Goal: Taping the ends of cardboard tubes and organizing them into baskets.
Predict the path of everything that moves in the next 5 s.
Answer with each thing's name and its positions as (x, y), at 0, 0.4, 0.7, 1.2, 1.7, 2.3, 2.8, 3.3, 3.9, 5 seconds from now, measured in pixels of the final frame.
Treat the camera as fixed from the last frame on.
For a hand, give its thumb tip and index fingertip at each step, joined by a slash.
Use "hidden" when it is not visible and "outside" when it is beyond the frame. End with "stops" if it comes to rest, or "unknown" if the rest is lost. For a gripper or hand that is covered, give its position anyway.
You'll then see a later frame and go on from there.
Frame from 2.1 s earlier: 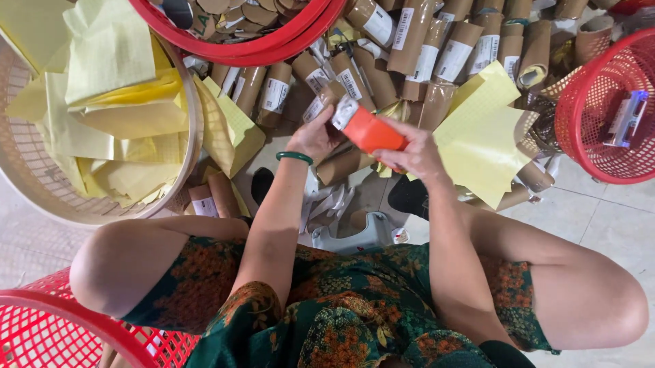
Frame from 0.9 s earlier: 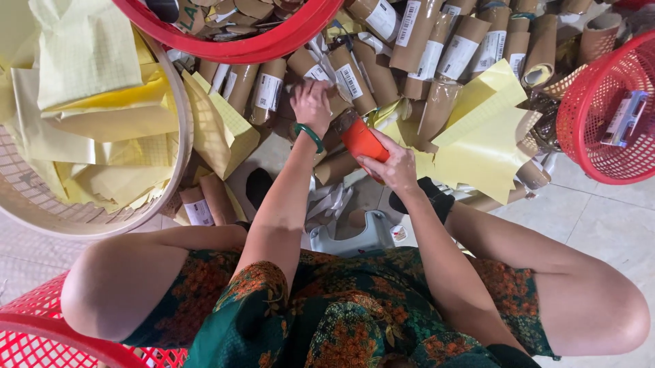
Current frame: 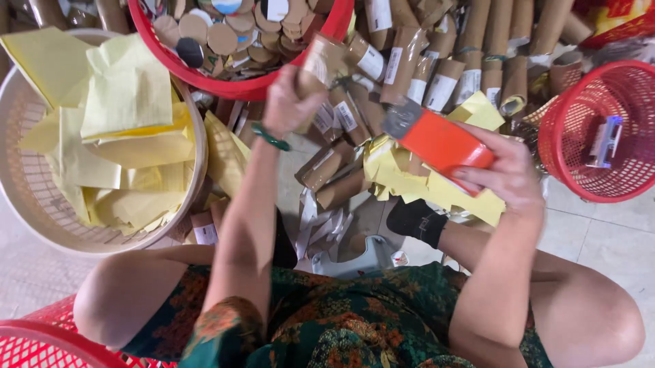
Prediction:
orange tape dispenser: (440, 143) (457, 156) (409, 133) (364, 190) stops
labelled cardboard tube: (317, 77) (338, 110) (350, 127) (353, 129) (400, 148) (391, 127) (364, 120) (358, 121) (355, 121) (349, 132)
left hand: (322, 99)/(307, 78) (323, 102)/(338, 102) (324, 120)/(345, 118) (348, 135)/(342, 126) (386, 181)/(377, 148) (349, 129)/(339, 118) (346, 129)/(348, 89) (369, 138)/(328, 85) (361, 123)/(334, 85) (362, 144)/(349, 102)
right hand: (452, 176)/(453, 127) (403, 170)/(410, 135) (349, 150)/(359, 135) (391, 114)/(396, 94) (447, 114)/(427, 70) (460, 111)/(455, 88) (407, 118)/(377, 124) (400, 122)/(370, 122) (393, 137)/(373, 124) (375, 127)/(360, 123)

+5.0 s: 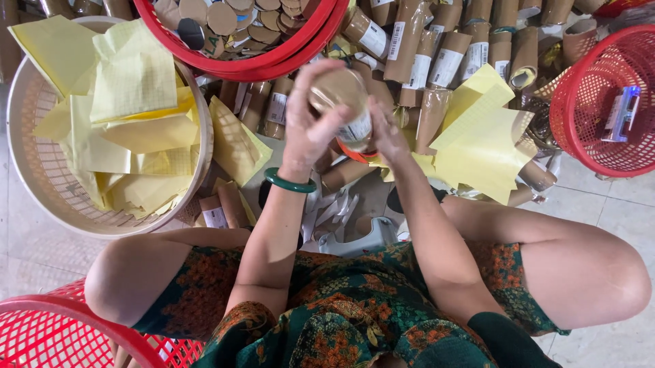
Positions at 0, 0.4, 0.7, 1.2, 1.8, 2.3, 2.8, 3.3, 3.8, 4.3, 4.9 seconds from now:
orange tape dispenser: (357, 152) (357, 152) (357, 152) (357, 152) (357, 152) (357, 152) (349, 126) (337, 112) (318, 126) (349, 131) (333, 128)
labelled cardboard tube: (345, 105) (339, 119) (342, 117) (347, 118) (354, 114) (337, 95) (314, 122) (307, 114) (307, 114) (307, 114) (317, 106)
left hand: (355, 111)/(341, 70) (334, 124)/(335, 79) (338, 101)/(341, 87) (323, 121)/(343, 63) (337, 105)/(340, 86) (337, 104)/(319, 57) (323, 131)/(306, 103) (320, 128)/(296, 94) (303, 99)/(311, 100) (290, 96)/(290, 96) (326, 100)/(318, 92)
right hand: (374, 103)/(359, 100) (341, 159)/(349, 104) (334, 152)/(352, 101) (335, 146)/(352, 100) (352, 146)/(375, 78) (335, 129)/(356, 87) (347, 155)/(362, 109) (365, 130)/(367, 101) (356, 145)/(350, 110) (369, 146)/(371, 120) (343, 145)/(351, 117)

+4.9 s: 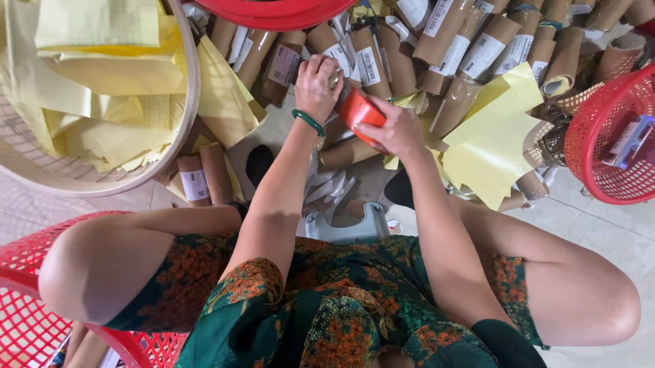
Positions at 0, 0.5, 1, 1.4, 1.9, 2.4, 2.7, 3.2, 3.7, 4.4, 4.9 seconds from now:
orange tape dispenser: (361, 114) (367, 111) (372, 124) (363, 140) (393, 165) (393, 165) (393, 165) (374, 128) (388, 81) (410, 81) (403, 70)
labelled cardboard tube: (332, 80) (322, 90) (332, 66) (343, 83) (354, 81) (387, 46) (410, 68) hidden hidden hidden hidden
labelled cardboard tube: (329, 49) (329, 49) (329, 49) (329, 49) (329, 49) (329, 49) (329, 49) (329, 49) (328, 50) (325, 83) (325, 83)
left hand: (341, 74)/(335, 64) (330, 74)/(325, 69) (333, 47)/(328, 36) (325, 39)/(316, 36) (370, 74)/(346, 63) (381, 97)/(380, 78) (395, 112)/(385, 93) (310, 46)/(306, 34) (336, 64)/(324, 62) (334, 95)/(316, 68) (273, 11)/(268, 0)
right hand: (354, 129)/(366, 100) (347, 139)/(365, 98) (346, 146)/(359, 110) (353, 129)/(364, 114) (364, 116)/(385, 95) (397, 95)/(391, 82) (432, 103)/(408, 95) (364, 116)/(385, 100) (381, 126)/(402, 93) (404, 104)/(423, 87) (392, 101)/(410, 81)

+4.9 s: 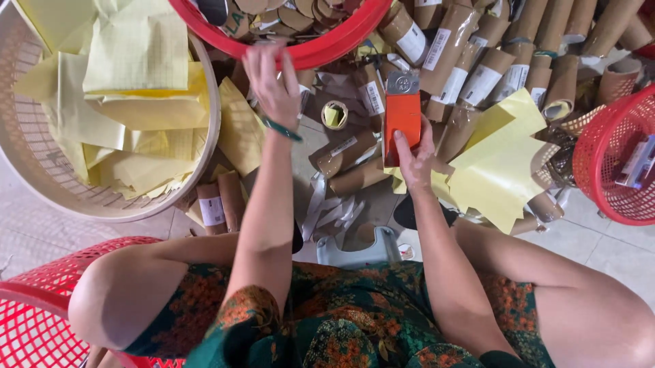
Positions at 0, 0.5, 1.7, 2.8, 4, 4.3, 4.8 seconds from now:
orange tape dispenser: (402, 120) (401, 114) (367, 151) (381, 153) (369, 141) (390, 149) (365, 147)
brown cardboard disc: hidden hidden (327, 105) (339, 117) (331, 108) stops
left hand: (285, 53)/(280, 44) (278, 3)/outside (327, 105)/(332, 103) (334, 107)/(328, 98) (322, 93)/(326, 96) (302, 89)/(304, 92) (348, 111)/(324, 90)
right hand: (399, 132)/(416, 112) (397, 131)/(415, 109) (378, 162)/(382, 130) (376, 158)/(390, 139) (380, 154)/(380, 119) (390, 160)/(399, 131) (357, 155)/(369, 130)

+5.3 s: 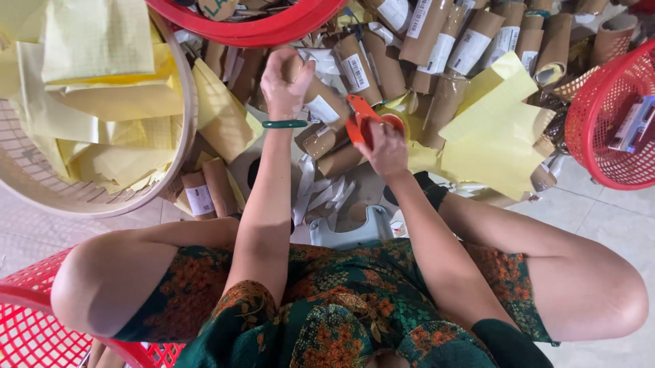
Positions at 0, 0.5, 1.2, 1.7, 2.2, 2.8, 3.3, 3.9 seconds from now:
orange tape dispenser: (368, 123) (378, 139) (378, 139) (378, 139) (388, 130) (366, 126) (375, 108) (366, 64)
labelled cardboard tube: (313, 94) (343, 74) (367, 24) hidden hidden hidden hidden hidden
labelled cardboard tube with yellow paper inside: hidden hidden hidden hidden (365, 57) (321, 97) stops
brown cardboard disc: (292, 68) (315, 40) hidden hidden hidden hidden hidden hidden
left hand: (311, 65)/(295, 55) (361, 71)/(347, 60) (323, 60)/(332, 62) (402, 84)/(393, 65) (363, 68)/(336, 35) (327, 109)/(314, 77) (316, 75)/(300, 52) (302, 38)/(288, 26)
right hand: (356, 148)/(368, 113) (353, 111)/(375, 88) (430, 98)/(422, 97) (422, 93)/(427, 82) (389, 106)/(384, 110) (358, 148)/(378, 108) (386, 111)/(396, 97) (386, 85)/(395, 71)

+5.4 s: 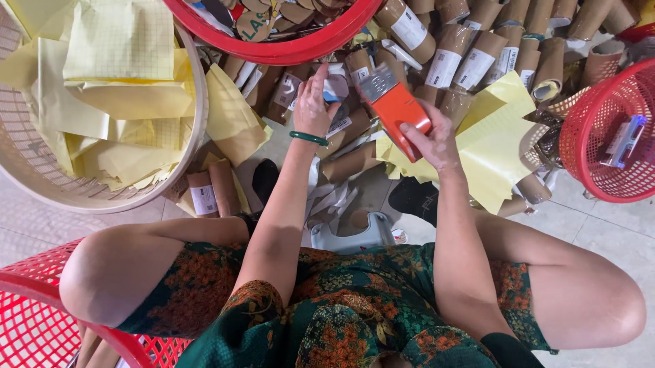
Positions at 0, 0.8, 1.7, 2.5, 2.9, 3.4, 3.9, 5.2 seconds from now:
orange tape dispenser: (396, 110) (388, 122) (372, 115) (387, 109) (385, 112) (387, 122) (383, 123) (412, 132)
left hand: (336, 106)/(325, 64) (320, 78)/(320, 80) (346, 96)/(333, 69) (334, 82)/(325, 71) (321, 82)/(323, 86) (324, 87)/(319, 88) (362, 93)/(333, 68) (365, 122)/(357, 74)
right hand: (405, 125)/(414, 99) (400, 140)/(398, 105) (365, 135)/(379, 104) (400, 127)/(402, 96) (400, 129)/(395, 96) (387, 137)/(394, 108) (379, 137)/(387, 107) (416, 142)/(427, 122)

